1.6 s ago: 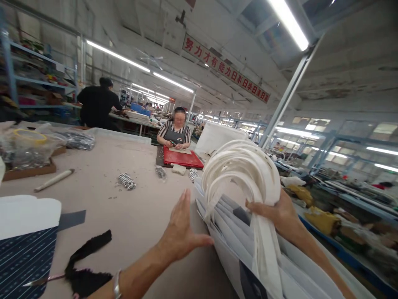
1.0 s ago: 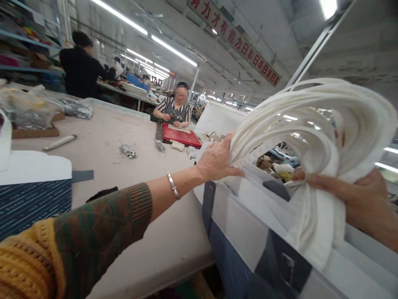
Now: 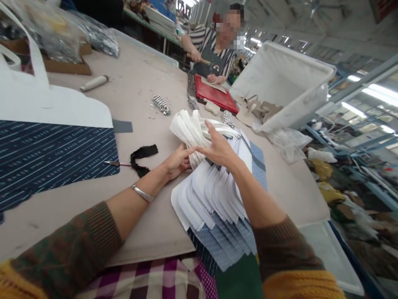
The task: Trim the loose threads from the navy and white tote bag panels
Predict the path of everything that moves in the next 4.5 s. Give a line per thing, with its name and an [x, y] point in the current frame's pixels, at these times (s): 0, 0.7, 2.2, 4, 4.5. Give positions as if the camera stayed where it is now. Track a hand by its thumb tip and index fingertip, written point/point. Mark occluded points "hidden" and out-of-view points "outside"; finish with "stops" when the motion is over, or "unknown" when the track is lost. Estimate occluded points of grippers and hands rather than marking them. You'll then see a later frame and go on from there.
stack of navy and white tote panels: [218, 191] [216, 187] [218, 189] [229, 175] [221, 167]
left hand: [195, 148]/[198, 145] [191, 148]/[194, 145] [191, 148]/[194, 147] [203, 146]/[211, 149] [206, 138]/[213, 141]
right hand: [196, 149]/[205, 122] [223, 245]/[210, 223] [241, 250]/[219, 230] [230, 201]/[233, 172] [196, 162]/[202, 128]

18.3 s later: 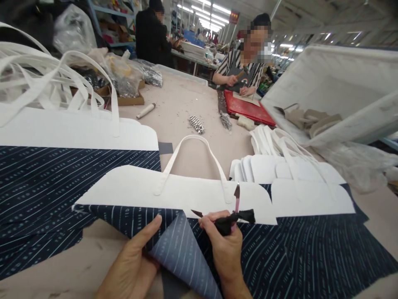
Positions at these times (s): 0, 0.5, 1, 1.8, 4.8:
pink thread snips wrapped in black cloth: [228, 220] [238, 224] [239, 223] [237, 226] outside
navy and white tote panel: [177, 220] [183, 213] [183, 214] [181, 214] [78, 168]
left hand: [164, 218]/[156, 203] [173, 210]/[172, 201] [176, 209]/[176, 204] [178, 210]/[177, 205] [294, 211]/[282, 207]
right hand: [205, 216]/[209, 222] [214, 218]/[218, 226] [216, 214]/[220, 225] [212, 217]/[217, 227] [371, 292]/outside

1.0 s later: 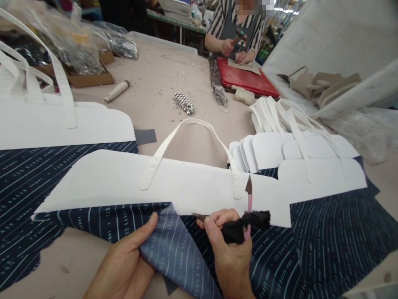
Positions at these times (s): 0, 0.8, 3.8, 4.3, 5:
pink thread snips wrapped in black cloth: [239, 227] [236, 229] outside outside [242, 256]
navy and white tote panel: [174, 212] [172, 212] [18, 178] stops
navy and white tote panel: [328, 203] [328, 203] [323, 209] [272, 214] [169, 244]
left hand: [160, 214]/[163, 204] [162, 215]/[164, 206] [307, 200]/[291, 194] [241, 186]/[230, 177] [89, 250]/[87, 225]
right hand: [209, 217]/[216, 229] [205, 220]/[212, 232] outside unknown

